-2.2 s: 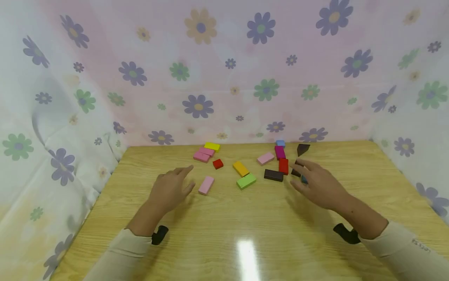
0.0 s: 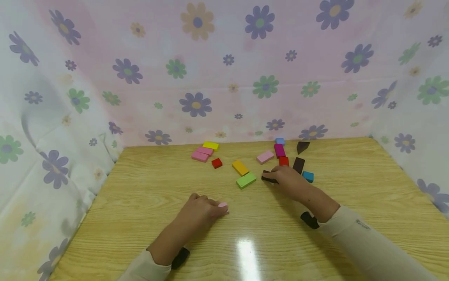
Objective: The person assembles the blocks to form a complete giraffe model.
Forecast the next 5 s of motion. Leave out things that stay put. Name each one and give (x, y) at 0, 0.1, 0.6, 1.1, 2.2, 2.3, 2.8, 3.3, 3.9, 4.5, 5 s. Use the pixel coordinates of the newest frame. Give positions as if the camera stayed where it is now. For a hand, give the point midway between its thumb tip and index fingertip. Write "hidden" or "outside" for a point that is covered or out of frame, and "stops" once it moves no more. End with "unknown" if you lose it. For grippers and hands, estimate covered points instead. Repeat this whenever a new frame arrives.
light pink rectangular block: (222, 206) (224, 210) (226, 222) (228, 226) (230, 228) stops
dark brown rectangular block: (269, 177) (269, 179) (263, 196) (245, 210) (235, 216) (233, 216) stops
left hand: (230, 213) (231, 218) (233, 232) (233, 233) (233, 234) (233, 234) (236, 236) (233, 235) stops
right hand: (273, 180) (273, 182) (268, 197) (252, 214) (246, 222) (245, 222) (243, 224) (241, 225) (240, 226) (246, 195) (248, 190)

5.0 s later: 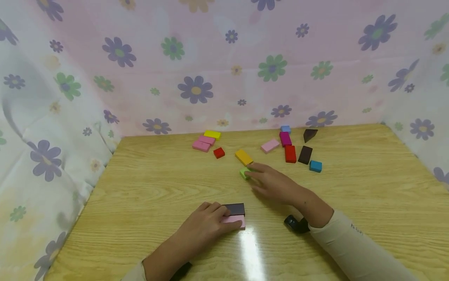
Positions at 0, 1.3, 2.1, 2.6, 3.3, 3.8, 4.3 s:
lime green rectangular block: (245, 173) (251, 195) (254, 207) stops
right hand: (253, 181) (258, 198) (260, 209) unknown

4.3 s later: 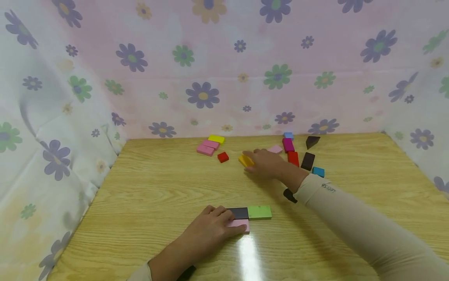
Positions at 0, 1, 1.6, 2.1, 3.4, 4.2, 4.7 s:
orange rectangular block: (246, 161) (249, 165) (254, 166) (255, 172) (262, 225) (258, 227) (258, 228)
right hand: (248, 162) (252, 167) (258, 168) (257, 175) (268, 230) (267, 233) (267, 234)

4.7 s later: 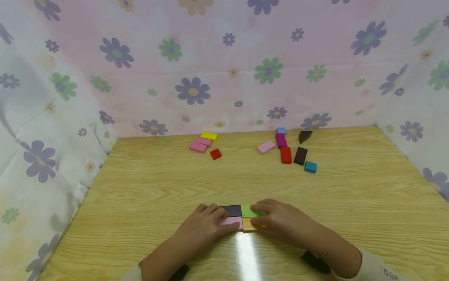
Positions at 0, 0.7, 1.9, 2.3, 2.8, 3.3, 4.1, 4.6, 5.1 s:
red rectangular block: (286, 155) (286, 155) (286, 155) (286, 155) (286, 155) (286, 156) (281, 161) (260, 204) (244, 254)
right hand: (260, 230) (260, 231) (258, 229) (277, 189) (291, 157) (289, 158) (286, 163) (265, 210) (246, 260)

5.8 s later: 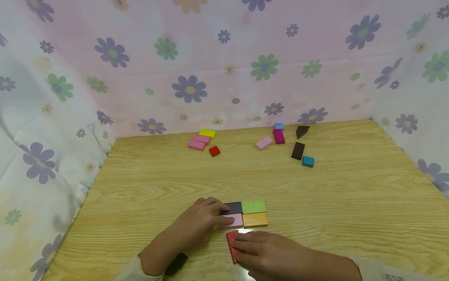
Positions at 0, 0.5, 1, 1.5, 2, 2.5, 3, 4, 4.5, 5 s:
dark brown rectangular block: (298, 151) (298, 151) (298, 151) (298, 151) (298, 151) (298, 150) (297, 152) (287, 161) (278, 195) (269, 227)
right hand: (244, 264) (239, 264) (238, 262) (246, 243) (286, 169) (298, 152) (300, 153) (291, 165) (280, 199) (270, 236)

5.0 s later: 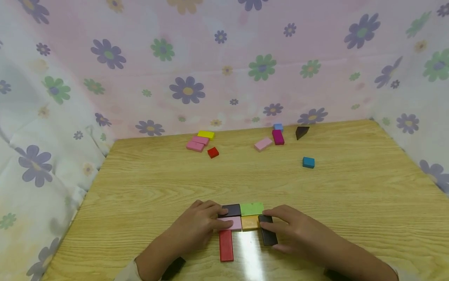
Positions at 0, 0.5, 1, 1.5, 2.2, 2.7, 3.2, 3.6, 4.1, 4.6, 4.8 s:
dark brown rectangular block: (267, 230) (266, 244) (265, 247) (264, 243) stops
small teal block: (308, 162) (308, 162) (308, 162) (308, 162) (308, 162) (309, 165) (309, 166) (310, 169) (305, 175) (298, 179) (291, 179)
right hand: (269, 239) (267, 254) (270, 260) (270, 255) (300, 181) (309, 166) (309, 170) (311, 173) (306, 177) (299, 181) (294, 179)

